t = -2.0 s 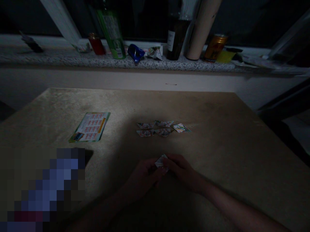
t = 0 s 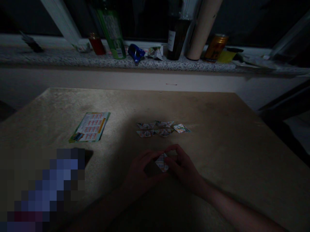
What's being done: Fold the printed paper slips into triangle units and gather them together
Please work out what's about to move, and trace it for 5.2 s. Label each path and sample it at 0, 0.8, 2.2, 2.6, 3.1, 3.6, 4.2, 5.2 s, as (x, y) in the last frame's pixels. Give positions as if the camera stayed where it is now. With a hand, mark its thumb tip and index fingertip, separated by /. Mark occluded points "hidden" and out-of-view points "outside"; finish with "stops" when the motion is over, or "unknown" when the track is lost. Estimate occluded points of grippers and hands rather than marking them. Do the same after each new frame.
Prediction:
left hand: (166, 173)/(163, 154) (162, 169)/(159, 152) (163, 168)/(162, 156) (161, 164)/(163, 161) (159, 162)/(162, 163) (157, 158)/(160, 159) (158, 166)/(160, 160) (153, 160)/(163, 159)
right hand: (165, 158)/(166, 153) (165, 166)/(163, 153) (166, 160)/(167, 163) (165, 160)/(166, 164) (163, 165)/(164, 167) (166, 161)/(166, 164) (167, 161)/(167, 165) (172, 154)/(175, 159)

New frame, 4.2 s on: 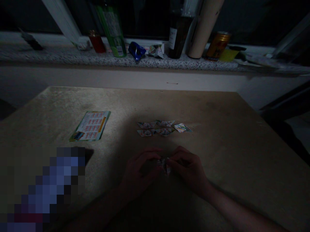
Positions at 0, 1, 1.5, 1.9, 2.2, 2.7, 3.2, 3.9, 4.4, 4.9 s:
folded printed paper boat: (165, 165) (165, 160) (162, 158) (162, 158) (162, 159) (163, 161) (166, 163) (168, 165) (170, 165) (167, 162)
left hand: (159, 166)/(161, 159) (153, 159)/(163, 159) (162, 162)/(155, 160) (160, 159)/(151, 151) (160, 159)/(154, 149) (163, 161)/(160, 172) (164, 162)/(160, 183) (159, 156)/(157, 177) (168, 171)/(168, 178) (165, 167)/(160, 176)
right hand: (167, 161)/(168, 165) (173, 153)/(176, 158) (173, 154)/(176, 159) (173, 154)/(176, 160) (164, 163)/(166, 165) (165, 162)/(167, 172) (167, 162)/(169, 172) (166, 160)/(168, 172) (164, 163)/(169, 180) (167, 160)/(176, 178)

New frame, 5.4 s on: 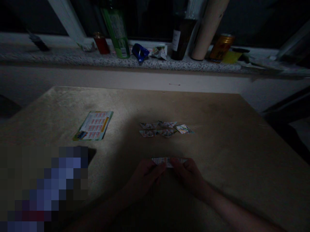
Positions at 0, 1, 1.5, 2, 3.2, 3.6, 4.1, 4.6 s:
folded printed paper boat: (168, 162) (170, 164) (170, 163) (170, 155) (166, 159) (166, 159) (169, 152) (169, 154)
left hand: (165, 164)/(158, 182) (166, 163)/(162, 180) (162, 158)/(164, 172) (161, 159)/(167, 161) (155, 152)/(162, 150) (154, 151)/(162, 151) (152, 150)/(159, 145) (162, 161)/(161, 149)
right hand: (171, 159)/(181, 177) (171, 160)/(171, 167) (171, 159)/(171, 166) unknown

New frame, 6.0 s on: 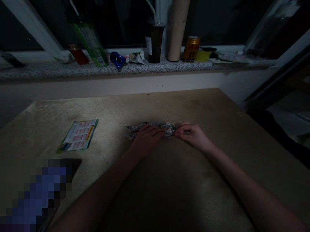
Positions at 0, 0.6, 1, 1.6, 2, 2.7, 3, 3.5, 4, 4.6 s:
left hand: (161, 137)/(165, 135) (160, 136)/(165, 135) (161, 136)/(165, 134) (161, 135)/(166, 134) (161, 136)/(165, 134) (161, 136)/(166, 134) (161, 140)/(165, 136) (143, 164)/(143, 149) (123, 178)/(122, 160) (111, 179)/(104, 162)
right hand: (175, 135)/(175, 136) (173, 134)/(173, 135) (173, 133)/(173, 134) (174, 132)/(173, 132) (173, 133)/(172, 133) (175, 129)/(174, 128) (171, 137)/(168, 132) (151, 168)/(144, 161) (137, 177)/(127, 164) (114, 172)/(103, 161)

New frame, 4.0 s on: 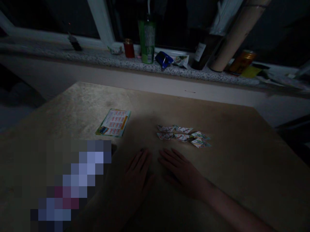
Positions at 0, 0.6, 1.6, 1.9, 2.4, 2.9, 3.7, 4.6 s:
printed paper slip: (114, 122) (114, 122) (114, 124) (114, 125) (114, 126) (120, 126) (136, 147) (162, 172)
left hand: (152, 173)/(152, 155) (141, 170)/(136, 152) (139, 171)/(132, 153) (140, 172)/(134, 153) (141, 171)/(135, 152) (141, 171)/(142, 155) (144, 173)/(147, 158) (163, 202)/(163, 168)
right hand: (166, 176)/(158, 161) (145, 165)/(137, 151) (121, 141)/(117, 128) (121, 140)/(117, 131) (124, 140)/(119, 139) (127, 138)/(125, 138) (149, 171)/(147, 170) (180, 200)/(173, 195)

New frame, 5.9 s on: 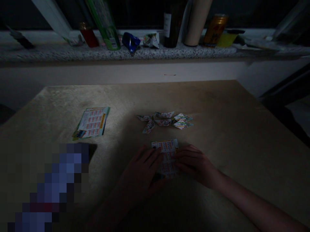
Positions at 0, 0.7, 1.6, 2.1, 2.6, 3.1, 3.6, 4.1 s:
printed paper slip: (165, 158) (165, 152) (165, 150) (167, 149) (164, 149) stops
left hand: (167, 178)/(165, 156) (159, 176)/(157, 143) (162, 183)/(166, 156) (162, 180)/(167, 155) (161, 174)/(167, 152) (169, 186)/(171, 156) (169, 185)/(171, 155) unknown
right hand: (177, 166)/(176, 167) (177, 155)/(179, 161) (175, 143)/(175, 144) (176, 140)/(170, 138) (170, 146)/(166, 139) stops

